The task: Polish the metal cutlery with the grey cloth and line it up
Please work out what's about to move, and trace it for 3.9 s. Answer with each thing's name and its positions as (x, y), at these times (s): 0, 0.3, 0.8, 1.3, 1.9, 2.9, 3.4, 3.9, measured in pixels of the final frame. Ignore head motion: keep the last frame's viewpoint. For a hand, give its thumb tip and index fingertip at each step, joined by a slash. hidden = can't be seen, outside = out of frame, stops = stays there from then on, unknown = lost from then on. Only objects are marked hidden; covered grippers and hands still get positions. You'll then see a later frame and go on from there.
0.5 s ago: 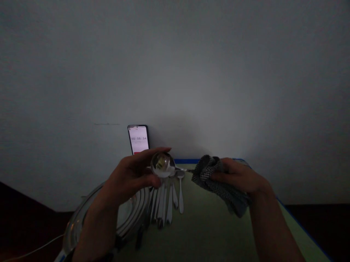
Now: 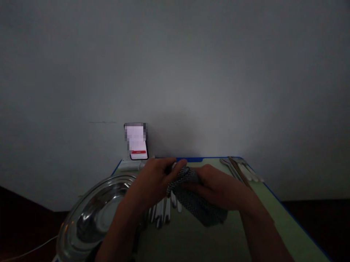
grey woven cloth: (196, 198) (191, 191) (199, 198) (204, 186) (199, 195) (213, 187) (191, 165) (196, 159)
large metal spoon: (179, 170) (174, 169) (177, 169) (180, 169) (177, 180) (180, 164) (141, 140) (163, 146)
left hand: (183, 166)/(184, 173) (173, 154)/(170, 165) (182, 172)/(180, 174) (162, 153)/(162, 158) (170, 181)/(171, 189) (165, 164)/(161, 142) (142, 136)/(151, 141) (163, 154)/(167, 161)
right hand: (182, 185)/(181, 189) (184, 177)/(180, 181) (185, 183)/(180, 188) (192, 174)/(185, 174) (193, 187)/(186, 189) (201, 174)/(197, 178) (191, 154)/(186, 157) (196, 148)/(194, 145)

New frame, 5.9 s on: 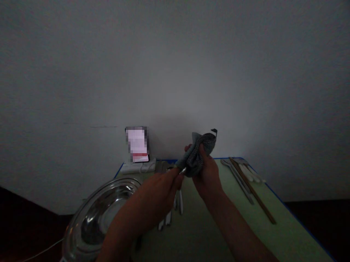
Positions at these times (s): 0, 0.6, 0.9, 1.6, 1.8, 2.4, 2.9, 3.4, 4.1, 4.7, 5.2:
grey woven cloth: (196, 154) (213, 142) (199, 154) (188, 157) (190, 155) (193, 188) (207, 184) (189, 180) (201, 185) (191, 186) (209, 179)
large metal spoon: (185, 170) (189, 164) (185, 170) (188, 153) (189, 147) (186, 159) (182, 170) (179, 168) (173, 164) (168, 170) (167, 170)
left hand: (182, 177)/(183, 183) (175, 182)/(177, 187) (180, 180)/(183, 182) (178, 175)/(175, 181) (173, 169)/(171, 171) (180, 165)/(184, 161) (160, 148)/(166, 155) (181, 162)/(185, 158) (154, 145)/(159, 154) (170, 159)/(162, 176) (157, 153)/(157, 158)
right hand: (200, 144)/(193, 145) (209, 141)/(207, 138) (203, 144)/(194, 145) (193, 146)/(186, 150) (188, 151)/(186, 155) (182, 180)/(180, 185) (200, 180)/(199, 183) (184, 176)/(181, 181) (194, 182)/(192, 188) (183, 182)/(181, 187) (203, 171)/(203, 177)

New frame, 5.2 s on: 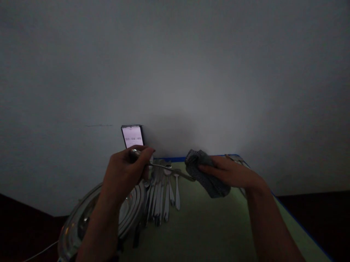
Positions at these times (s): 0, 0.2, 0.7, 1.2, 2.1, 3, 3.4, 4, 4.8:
grey woven cloth: (206, 175) (189, 179) (179, 184) (190, 193) (203, 198) (189, 194) (190, 158) (182, 167) (171, 196)
large metal spoon: (164, 167) (172, 168) (166, 168) (161, 174) (161, 177) (183, 194) (171, 187) (168, 192) (152, 170)
left hand: (154, 150)/(154, 156) (173, 157)/(169, 166) (169, 154)/(166, 161) (151, 152)/(153, 155) (141, 160)/(143, 169) (175, 177)/(175, 169) (161, 163)/(160, 160) (166, 168)/(164, 168) (157, 155)/(151, 159)
right hand: (199, 167)/(200, 174) (185, 174)/(182, 179) (178, 180)/(172, 182) (183, 190)/(180, 193) (188, 193)/(195, 202) (194, 177)/(186, 188) (198, 147)/(196, 142) (186, 149)/(181, 154) (186, 158)/(173, 181)

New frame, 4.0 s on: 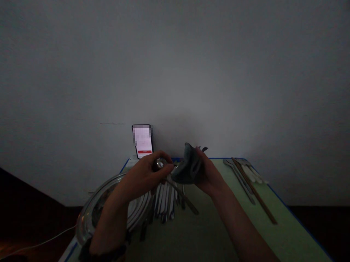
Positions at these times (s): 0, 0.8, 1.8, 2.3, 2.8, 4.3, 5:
grey woven cloth: (189, 166) (179, 192) (185, 173) (187, 158) (193, 157) (194, 159) (197, 160)
large metal spoon: (176, 188) (161, 167) (160, 157) (183, 165) (183, 165) hidden hidden
left hand: (175, 166)/(172, 166) (166, 154)/(161, 157) (161, 143)/(167, 150) (185, 158)/(186, 171) (184, 170)/(183, 185) (182, 179)/(187, 184) (184, 180)/(189, 185)
right hand: (194, 149)/(188, 154) (194, 158)/(181, 179) (189, 162)/(185, 170) (197, 148)/(187, 150) (199, 149)/(195, 145) (199, 149)/(193, 149) (203, 148)/(196, 149)

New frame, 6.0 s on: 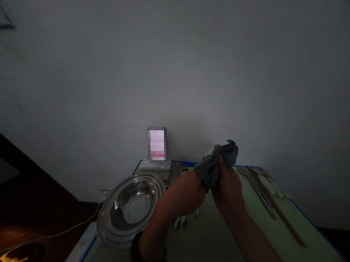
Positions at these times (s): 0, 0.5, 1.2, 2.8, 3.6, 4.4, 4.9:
grey woven cloth: (215, 164) (224, 162) (226, 158) (217, 157) (227, 160) (230, 157) (221, 166)
large metal spoon: (207, 171) (200, 169) (207, 171) hidden (204, 167) (206, 167) (198, 171)
left hand: (206, 184)/(210, 190) (194, 173)/(188, 188) (209, 175)/(204, 185) (205, 172)/(204, 183) (193, 171)/(189, 184) (196, 177)/(194, 177) (189, 176)/(185, 192)
right hand: (221, 153)/(212, 155) (219, 155)/(220, 153) (231, 145)/(222, 148) (222, 145)/(216, 144) (224, 150)/(216, 150) (230, 148)/(224, 142) (214, 157)/(213, 151)

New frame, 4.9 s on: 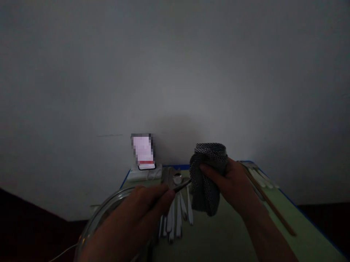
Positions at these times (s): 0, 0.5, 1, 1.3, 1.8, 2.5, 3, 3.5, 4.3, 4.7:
grey woven cloth: (207, 176) (205, 171) (216, 169) (229, 172) (208, 170) (226, 166) (214, 167) (238, 166) (211, 172) (225, 156)
large metal spoon: (184, 185) (181, 185) (193, 182) (200, 177) (203, 182) (208, 192) (212, 171) (202, 175) (186, 162) (178, 155)
left hand: (174, 193)/(172, 211) (179, 193)/(180, 205) (184, 189)/(183, 191) (189, 187)/(184, 201) (189, 194)/(191, 201) (199, 218)/(195, 227) (206, 204)/(204, 221) (172, 190)/(169, 199) (188, 182)/(189, 191) (164, 169)/(162, 187)
right hand: (200, 167)/(198, 160) (209, 156)/(196, 163) (215, 156)/(205, 154) (224, 164)/(217, 156) (217, 153)/(204, 153) (232, 148)/(222, 148) (225, 150)/(212, 149) (233, 156)/(227, 150) (220, 158)/(201, 158) (235, 146)/(223, 144)

